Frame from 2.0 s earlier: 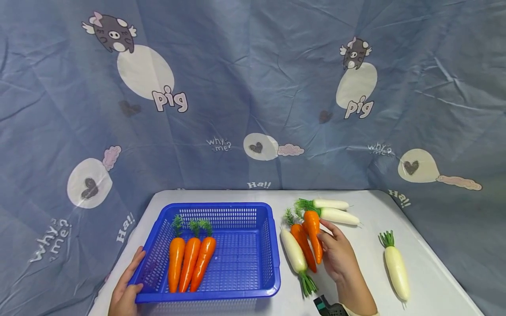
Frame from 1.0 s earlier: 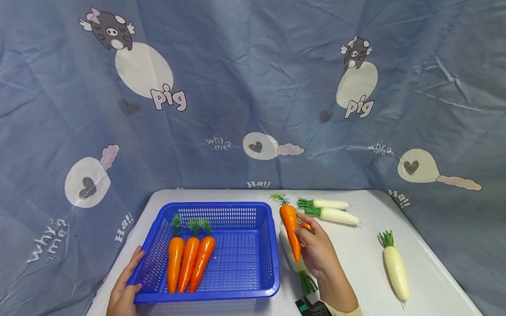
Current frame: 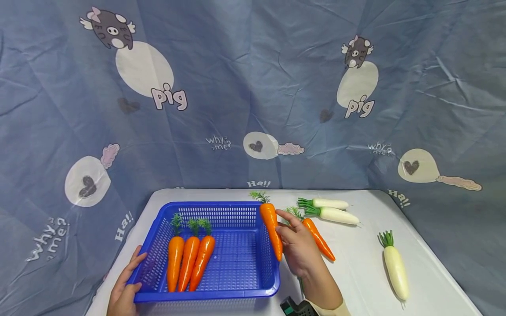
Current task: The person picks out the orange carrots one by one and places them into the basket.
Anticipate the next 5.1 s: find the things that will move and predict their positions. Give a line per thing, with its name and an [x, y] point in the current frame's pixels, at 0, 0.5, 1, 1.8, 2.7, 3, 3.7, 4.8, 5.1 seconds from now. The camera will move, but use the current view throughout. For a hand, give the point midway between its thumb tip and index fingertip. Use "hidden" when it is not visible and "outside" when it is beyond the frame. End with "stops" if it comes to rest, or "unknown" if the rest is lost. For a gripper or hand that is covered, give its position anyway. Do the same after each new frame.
orange carrot with green top: [271, 229] [266, 230] [256, 235] [242, 243] [232, 247] [230, 248] [222, 250] [219, 260] [219, 260]
right hand: [271, 218] [265, 219] [255, 224] [238, 230] [229, 235] [227, 235] [227, 237] [231, 237] [239, 233]

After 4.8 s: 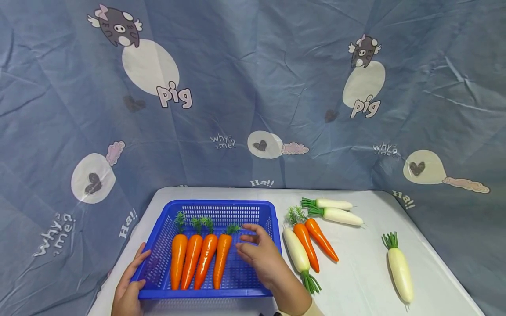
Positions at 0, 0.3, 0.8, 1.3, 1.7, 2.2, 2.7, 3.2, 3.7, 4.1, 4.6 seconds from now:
right hand: [235, 236] [243, 232] [255, 225] [273, 222] [284, 225] [296, 227] [304, 228] [314, 229] [315, 233] [315, 236] [314, 238]

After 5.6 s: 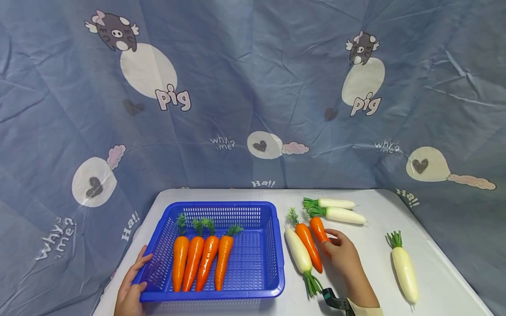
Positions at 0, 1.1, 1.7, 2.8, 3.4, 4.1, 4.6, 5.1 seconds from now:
orange carrot with green top: [320, 234] [308, 229] [298, 233] [278, 237] [268, 238] [256, 239] [253, 239] [246, 239]
right hand: [318, 236] [306, 230] [296, 229] [275, 231] [265, 233] [252, 232] [249, 229] [242, 232]

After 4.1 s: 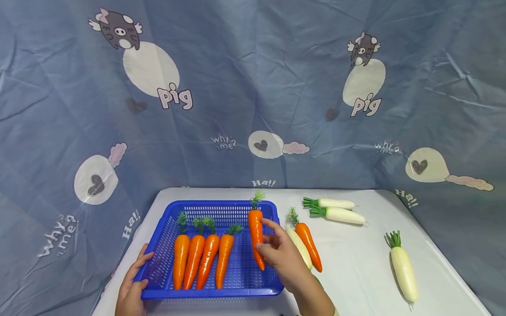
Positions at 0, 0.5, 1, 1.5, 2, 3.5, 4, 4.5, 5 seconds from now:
orange carrot with green top: [257, 238] [253, 238] [247, 238] [245, 238] [247, 258] stops
right hand: [253, 231] [250, 228] [243, 231] [242, 233] [239, 238] [243, 236] [249, 236] [263, 231] [272, 229]

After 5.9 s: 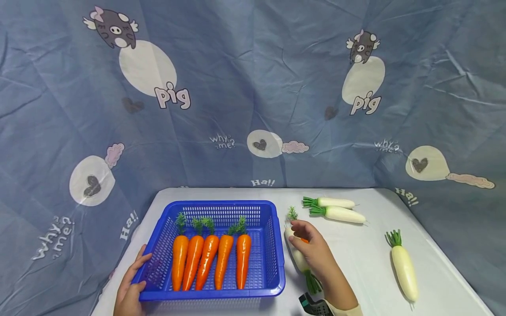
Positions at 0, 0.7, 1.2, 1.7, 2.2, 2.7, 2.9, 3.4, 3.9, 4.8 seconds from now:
right hand: [284, 230] [296, 231] [297, 232] [299, 235] [302, 235] [303, 236] [304, 237] [306, 236] [305, 234] [301, 230]

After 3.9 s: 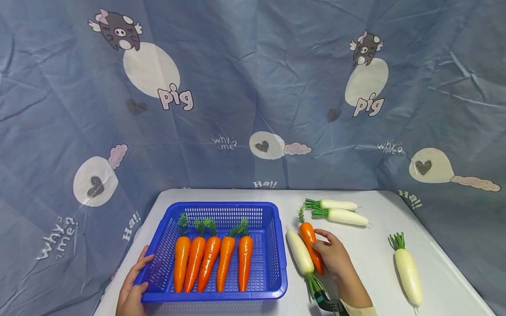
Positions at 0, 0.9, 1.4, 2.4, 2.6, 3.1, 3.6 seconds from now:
orange carrot with green top: [311, 245] [306, 243] [303, 243] [291, 245] [288, 245] [282, 245] [279, 246]
right hand: [307, 236] [303, 232] [299, 231] [288, 231] [285, 230] [278, 229] [275, 230]

